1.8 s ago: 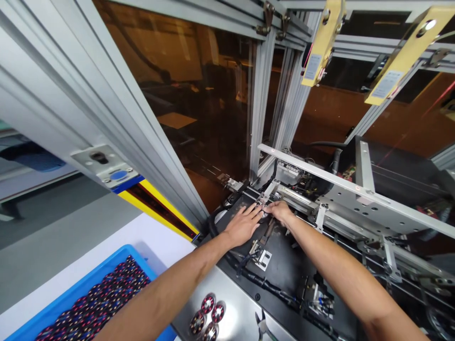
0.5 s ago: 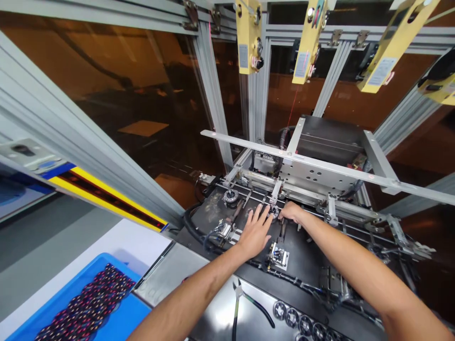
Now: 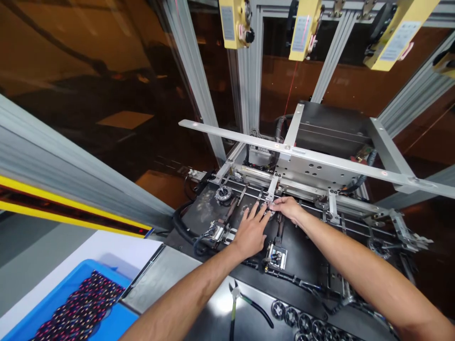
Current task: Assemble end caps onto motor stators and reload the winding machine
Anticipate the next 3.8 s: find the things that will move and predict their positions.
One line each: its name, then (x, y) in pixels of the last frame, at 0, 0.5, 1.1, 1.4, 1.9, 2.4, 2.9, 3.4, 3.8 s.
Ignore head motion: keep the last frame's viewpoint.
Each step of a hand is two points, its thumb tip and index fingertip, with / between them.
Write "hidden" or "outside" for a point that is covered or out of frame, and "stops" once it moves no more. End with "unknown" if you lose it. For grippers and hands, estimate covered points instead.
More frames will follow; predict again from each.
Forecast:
left hand: (263, 237)/(272, 213) (262, 238)/(271, 216) (323, 264)/(324, 242) (324, 260)/(324, 233) (318, 260)/(326, 234) (374, 271)/(382, 257) (367, 277)/(392, 262) (359, 273)/(389, 260) (358, 272)/(389, 260)
right hand: (270, 202)/(272, 203) (327, 227)/(330, 229) (325, 231)/(324, 225) (321, 215)/(324, 213) (318, 221)/(319, 221) (396, 255)/(397, 253) (380, 248)/(381, 245) unknown

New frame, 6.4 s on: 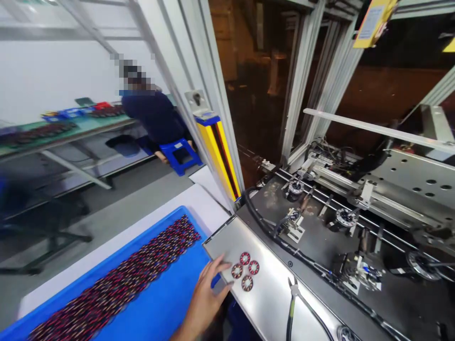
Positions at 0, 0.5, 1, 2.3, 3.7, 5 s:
copper-wound motor stator: (237, 271) (237, 271) outside outside outside outside
left hand: (229, 278)/(225, 254) (240, 277)/(231, 256) outside outside outside unknown

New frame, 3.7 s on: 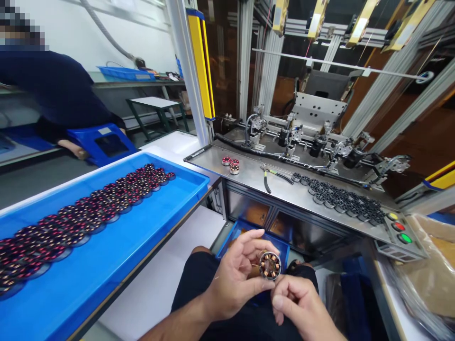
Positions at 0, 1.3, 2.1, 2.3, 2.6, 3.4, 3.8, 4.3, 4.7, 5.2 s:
copper-wound motor stator: (269, 265) (276, 280) (274, 277) (271, 273) (273, 279) (272, 287) (273, 287) (282, 297) (285, 290) (287, 284)
left hand: (274, 288)/(263, 235) (281, 291)/(286, 267) (281, 295)/(286, 265) (279, 291)/(281, 261) (279, 296)/(284, 266) (270, 309)/(283, 277) (273, 307)/(282, 271) (291, 333)/(292, 293) (297, 318)/(290, 275) (300, 329)/(283, 260)
right hand: (277, 295)/(281, 311) (292, 277)/(289, 285) (296, 272)/(293, 277) (290, 290)/(289, 289) (293, 286)/(292, 296) (295, 295)/(291, 301) (297, 310)/(292, 307) (287, 323)/(287, 320) (308, 306)/(305, 305) (304, 293)/(301, 298)

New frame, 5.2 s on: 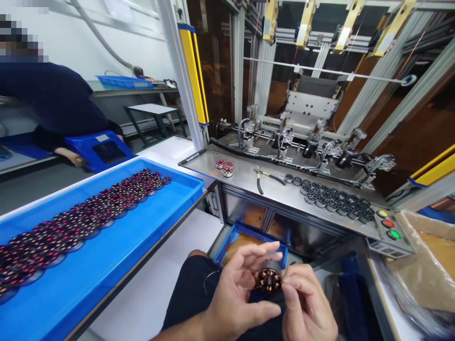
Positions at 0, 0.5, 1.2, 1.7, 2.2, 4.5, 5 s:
copper-wound motor stator: (269, 278) (274, 275) (275, 300) (281, 303) (280, 285) hidden hidden
left hand: (278, 318)/(266, 254) (267, 287)/(281, 268) (232, 278)/(261, 237) (278, 292)/(285, 308) (280, 313)/(279, 281) (227, 286)/(249, 254) unknown
right hand: (286, 285)/(282, 289) (290, 286)/(285, 290) (298, 310)/(291, 312) (304, 321)/(296, 319) (296, 300)/(291, 308) unknown

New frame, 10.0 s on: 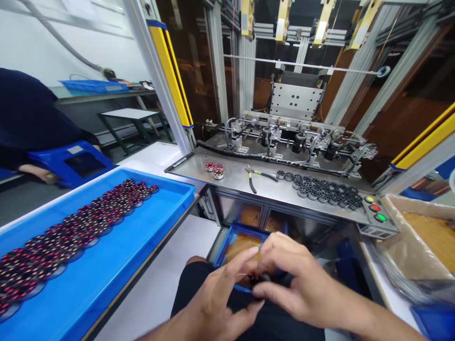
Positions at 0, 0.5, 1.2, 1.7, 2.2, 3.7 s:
copper-wound motor stator: (257, 280) (229, 269) (207, 266) (231, 251) (231, 260) (229, 270)
green and black wire cutters: (255, 175) (255, 175) (258, 176) (273, 291) (259, 292) (261, 290)
left hand: (255, 296)/(260, 251) (229, 281)/(229, 261) (203, 261)/(209, 254) (232, 260)/(235, 239) (236, 273)/(235, 248) (230, 278)/(231, 266)
right hand: (260, 290)/(264, 280) (263, 195)/(268, 195) (261, 177)/(259, 179) (269, 315)/(264, 278) (259, 327)/(248, 282) (262, 322)/(251, 279)

